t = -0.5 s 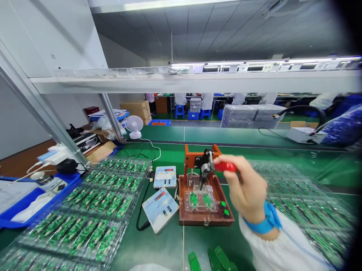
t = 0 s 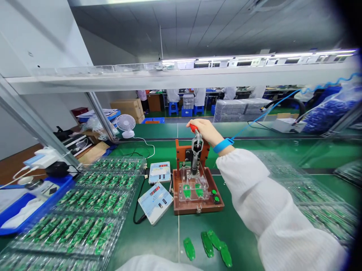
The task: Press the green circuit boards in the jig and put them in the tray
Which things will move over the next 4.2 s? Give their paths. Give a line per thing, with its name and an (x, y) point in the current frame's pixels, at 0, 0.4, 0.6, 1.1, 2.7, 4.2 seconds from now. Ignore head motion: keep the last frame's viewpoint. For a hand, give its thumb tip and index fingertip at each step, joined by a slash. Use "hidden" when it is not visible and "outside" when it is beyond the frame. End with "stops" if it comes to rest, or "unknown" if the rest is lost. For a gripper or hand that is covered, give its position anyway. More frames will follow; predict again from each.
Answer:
green oval circuit board: (187, 191) (187, 191) (187, 191) (187, 191) outside outside
green oval circuit board: (199, 190) (199, 190) (199, 190) (199, 191) (314, 264) (300, 254)
right hand: (187, 118)/(188, 128) (219, 140)/(214, 136) (210, 180)/(206, 182) (201, 188)/(198, 184) (314, 261)/(305, 256) (210, 255)/(203, 238)

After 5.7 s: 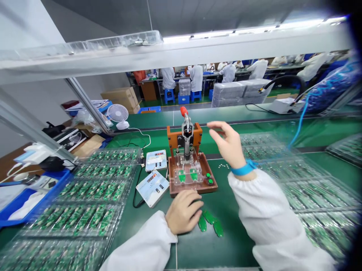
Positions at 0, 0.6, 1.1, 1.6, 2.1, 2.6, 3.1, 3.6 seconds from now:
red-handled jig lever: (184, 111) (188, 129) (188, 149) stops
left hand: (198, 210)/(203, 206) (198, 211)/(204, 208) (198, 210)/(204, 208) (201, 212)/(205, 208) (199, 209)/(202, 210) (160, 190)/(158, 165) (163, 191)/(159, 165) (157, 194)/(155, 166)
right hand: (211, 131)/(207, 127) (192, 127)/(178, 108) (195, 163)/(185, 154) (193, 167)/(185, 159) stops

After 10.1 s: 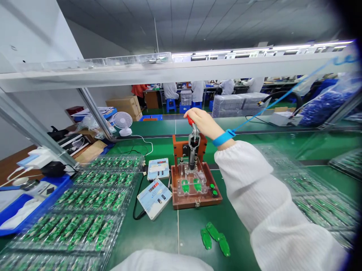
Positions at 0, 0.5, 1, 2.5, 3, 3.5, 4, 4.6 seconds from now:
green oval circuit board: (186, 186) (186, 186) (187, 186) (282, 218) stops
green oval circuit board: (197, 184) (197, 184) (199, 185) (273, 204) (274, 202) (270, 205) stops
green oval circuit board: (206, 239) (206, 239) (206, 239) (206, 239) (206, 239) (206, 239) (197, 225) (186, 186)
green oval circuit board: (213, 231) (213, 231) (213, 231) (213, 231) (213, 231) (214, 234) (214, 225) (199, 186)
right hand: (189, 113)/(185, 120) (212, 157)/(209, 155) (198, 182)/(196, 179) (272, 202)/(267, 198) (266, 201)/(265, 198) (221, 244)/(208, 229) (216, 233)/(208, 219) (198, 191)/(196, 185)

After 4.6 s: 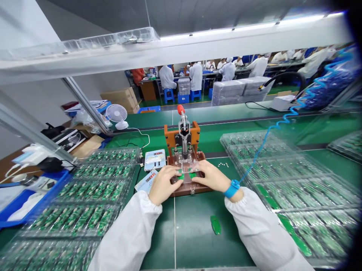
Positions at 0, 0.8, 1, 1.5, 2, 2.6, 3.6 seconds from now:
red-handled jig lever: (181, 110) (181, 110) (181, 110) (182, 106) (185, 148) (188, 154) (187, 153)
left hand: (180, 180)/(181, 177) (180, 193)/(185, 190) (193, 208)/(200, 202) (194, 208)/(200, 204) (195, 207)/(200, 204) (194, 208)/(197, 207) (163, 188)/(157, 164)
right hand: (193, 179)/(191, 174) (205, 158)/(202, 158) (202, 126)/(200, 121) (179, 88)/(172, 95) (193, 163)/(179, 155) (192, 166)/(185, 157) (191, 166)/(186, 157)

